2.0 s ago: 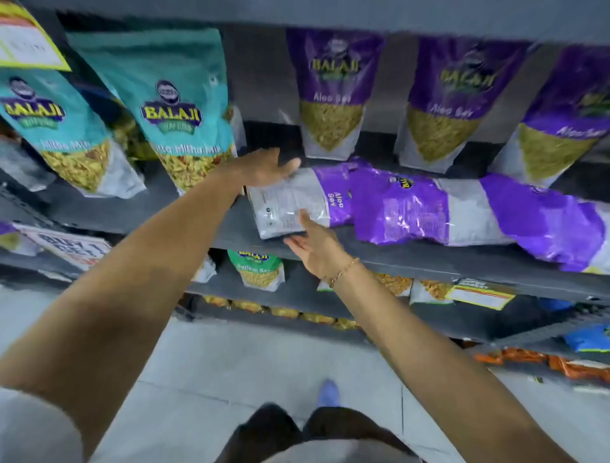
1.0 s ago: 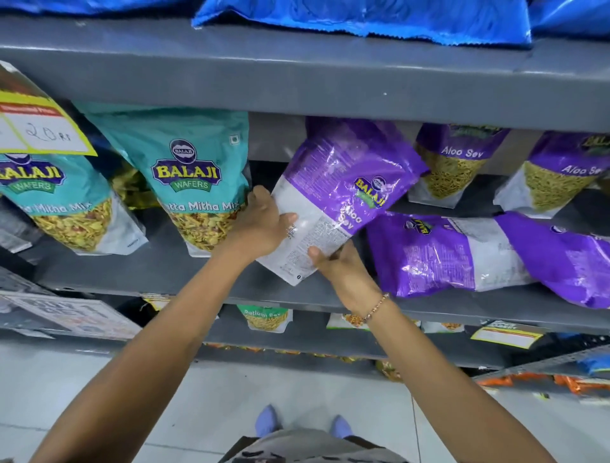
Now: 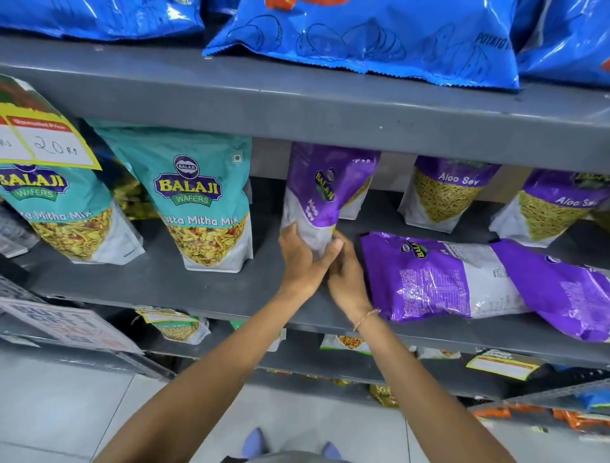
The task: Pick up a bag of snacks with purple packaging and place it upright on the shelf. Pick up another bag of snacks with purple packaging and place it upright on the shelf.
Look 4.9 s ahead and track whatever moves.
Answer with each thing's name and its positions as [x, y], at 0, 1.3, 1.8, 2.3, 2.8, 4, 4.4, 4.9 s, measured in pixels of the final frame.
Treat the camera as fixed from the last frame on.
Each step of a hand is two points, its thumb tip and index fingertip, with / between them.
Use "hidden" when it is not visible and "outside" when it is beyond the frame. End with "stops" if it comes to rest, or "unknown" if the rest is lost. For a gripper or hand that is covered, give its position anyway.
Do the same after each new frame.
purple Aloo Sev snack bag: [320, 194] [311, 203] [300, 201] stops
purple Aloo Sev snack bag: [446, 278] [446, 278] [446, 278] [446, 281] [449, 224] [428, 213] [420, 202] [428, 216]
left hand: [339, 243]/[302, 223] [301, 248]/[278, 216] [407, 267]/[414, 284] [476, 295]/[477, 305] [440, 261]/[434, 258] [438, 253]/[394, 230] [386, 230]/[375, 217] [407, 268]/[380, 233]
right hand: [328, 260]/[329, 232] [311, 254]/[339, 232] [450, 254]/[438, 250] [462, 245]/[480, 251] [463, 239]/[458, 230] [446, 279]/[434, 265] [419, 255]/[434, 225] [414, 276]/[434, 249]

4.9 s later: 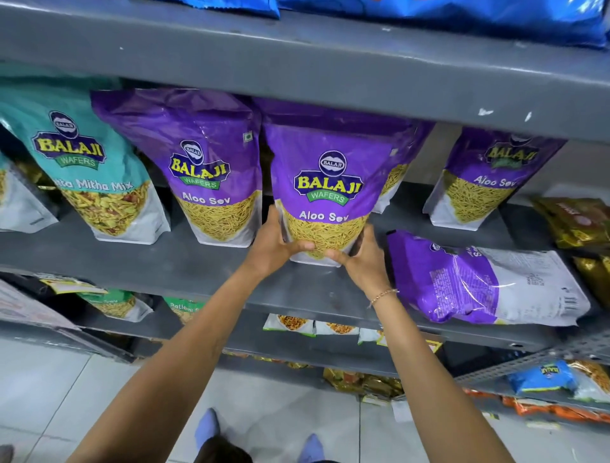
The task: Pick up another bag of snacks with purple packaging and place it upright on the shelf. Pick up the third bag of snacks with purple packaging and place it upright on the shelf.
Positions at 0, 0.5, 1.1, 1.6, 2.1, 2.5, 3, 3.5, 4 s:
purple Aloo Sev snack bag: [486, 282] [486, 282] [465, 284] [447, 248] [474, 206] [449, 203] [455, 204] [434, 203] [436, 200]
left hand: [316, 242]/[293, 207] [331, 256]/[321, 254] [522, 324]/[510, 335] [483, 295]/[462, 294] [475, 255]/[430, 211] [437, 243]/[409, 207] [462, 269]/[428, 238] [436, 251]/[411, 217] [430, 250]/[401, 207]
right hand: [323, 250]/[349, 225] [384, 238]/[389, 216] [502, 237]/[511, 248] [506, 236]/[490, 249] [501, 235]/[474, 238] [467, 233]/[451, 234] [444, 269]/[448, 240] [452, 262]/[456, 244] [432, 256]/[451, 221]

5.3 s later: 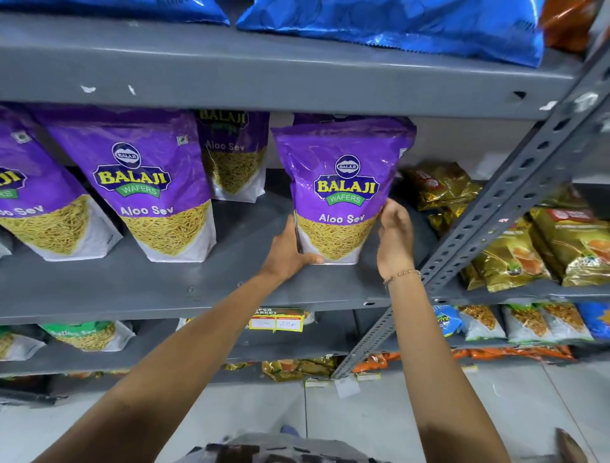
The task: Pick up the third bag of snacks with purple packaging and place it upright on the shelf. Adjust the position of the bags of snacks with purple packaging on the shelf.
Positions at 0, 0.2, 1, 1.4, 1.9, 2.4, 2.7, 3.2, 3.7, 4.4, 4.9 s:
purple Aloo Sev snack bag: [138, 183] [138, 183] [138, 183] [138, 183] [155, 185] [220, 188] [219, 187] [205, 189] [206, 188] [227, 184] [227, 184]
purple Aloo Sev snack bag: [343, 191] [345, 193] [346, 192] [357, 190] stops
left hand: [326, 260]/[307, 218] [327, 258]/[308, 218] [323, 265]/[302, 221] [166, 257]/[160, 261] [172, 253]/[146, 223] [221, 258]/[197, 228] [224, 257]/[198, 229] [221, 256]/[195, 231] [221, 256]/[194, 230] [169, 261]/[138, 244] [61, 258]/[10, 211]
right hand: [384, 205]/[373, 202] [389, 209]/[388, 206] [396, 192]/[399, 189] [226, 229]/[233, 222] [187, 253]/[212, 230] [238, 258]/[252, 230] [230, 239]/[243, 254] [250, 119]/[241, 108] [154, 117]/[170, 103] [149, 203]/[125, 200] [72, 251]/[106, 217]

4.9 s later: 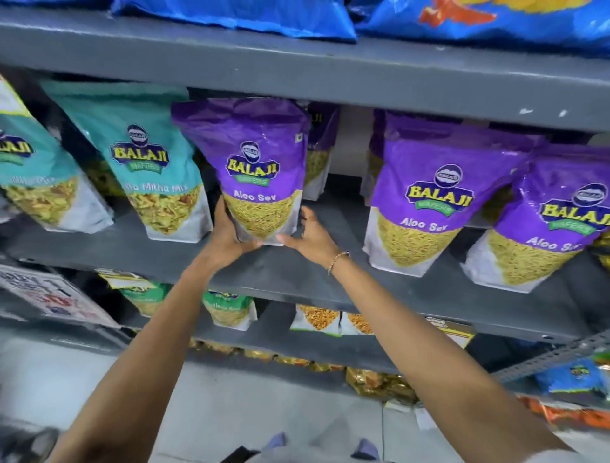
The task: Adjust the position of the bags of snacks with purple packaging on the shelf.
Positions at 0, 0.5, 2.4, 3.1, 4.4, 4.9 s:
purple Aloo Sev snack bag: [254, 172] [287, 178] [287, 180] [296, 181] stops
purple Aloo Sev snack bag: [434, 196] [434, 196] [434, 196] [439, 198] [421, 202] [412, 201]
left hand: [264, 241]/[232, 197] [286, 239]/[264, 209] [284, 246]/[274, 222] [284, 245]/[273, 218] [399, 272]/[357, 228] [389, 263]/[352, 221]
right hand: [278, 237]/[297, 211] [297, 233]/[315, 215] [269, 124]/[283, 109] [406, 251]/[419, 229] [463, 251]/[455, 253] [402, 272]/[430, 249]

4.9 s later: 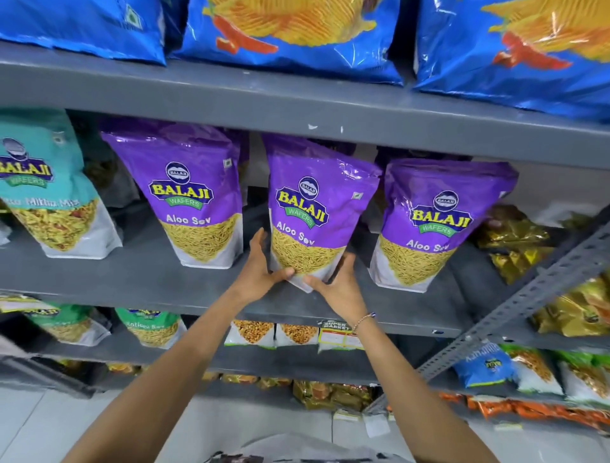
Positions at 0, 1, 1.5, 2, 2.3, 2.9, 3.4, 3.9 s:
left hand: [293, 270]/[261, 231] [297, 267]/[276, 239] [301, 268]/[279, 236] [300, 268]/[277, 234] [361, 296]/[349, 266] [396, 283]/[373, 252] stops
right hand: [302, 278]/[331, 255] [339, 256]/[350, 257] [408, 266]/[429, 249] [402, 274]/[423, 254] [483, 219]/[504, 210] [435, 148]/[433, 139] [505, 183]/[502, 175] [504, 182]/[510, 178]

